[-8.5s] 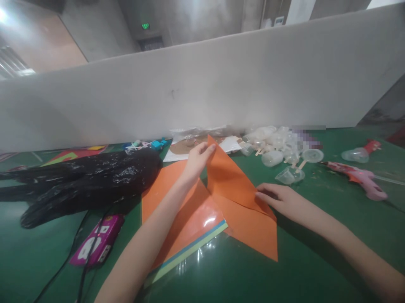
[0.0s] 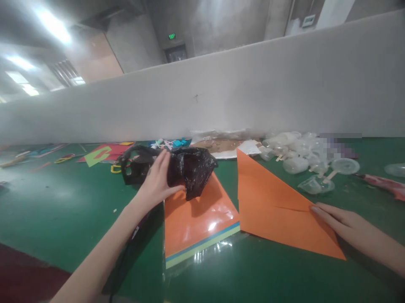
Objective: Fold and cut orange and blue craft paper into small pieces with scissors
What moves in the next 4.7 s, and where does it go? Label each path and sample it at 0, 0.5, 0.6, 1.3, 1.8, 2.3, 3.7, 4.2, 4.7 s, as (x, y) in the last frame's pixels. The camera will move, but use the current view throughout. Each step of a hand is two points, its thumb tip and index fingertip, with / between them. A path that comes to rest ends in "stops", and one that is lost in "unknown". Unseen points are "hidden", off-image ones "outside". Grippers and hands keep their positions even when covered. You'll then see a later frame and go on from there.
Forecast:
folded orange paper sheet: (278, 210) (275, 207) (275, 207) (274, 205) (280, 211) (309, 225) (256, 209) (257, 216) (259, 225)
black plastic bag: (174, 168) (173, 135) (178, 115) (264, 120) (258, 135) stops
left hand: (180, 181)/(169, 149) (179, 113)/(187, 105) (183, 81)/(186, 74) (276, 99)/(280, 94) (246, 144)/(243, 146) (243, 190)/(247, 181) (228, 203)/(227, 202) unknown
right hand: (311, 208)/(310, 216) (310, 202)/(319, 222) (308, 202)/(318, 221) (309, 201)/(321, 220) (311, 199)/(300, 204) (330, 207)/(321, 213) (359, 204)/(349, 216) (403, 213)/(401, 228) (283, 200)/(278, 192)

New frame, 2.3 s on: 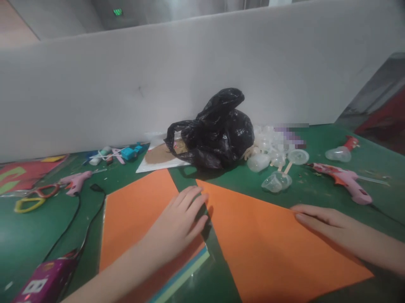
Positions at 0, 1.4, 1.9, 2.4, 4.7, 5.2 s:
folded orange paper sheet: (275, 244) (222, 231) (224, 242) (225, 255) (207, 268) (207, 268)
red and yellow handled scissors: (42, 195) (42, 195) (42, 195) (42, 195) (88, 174) (318, 265)
left hand: (204, 215)/(209, 200) (187, 237)/(189, 232) unknown
right hand: (292, 213)/(285, 215) (317, 210)/(308, 219) (348, 207)/(346, 219) (249, 216)/(244, 203) unknown

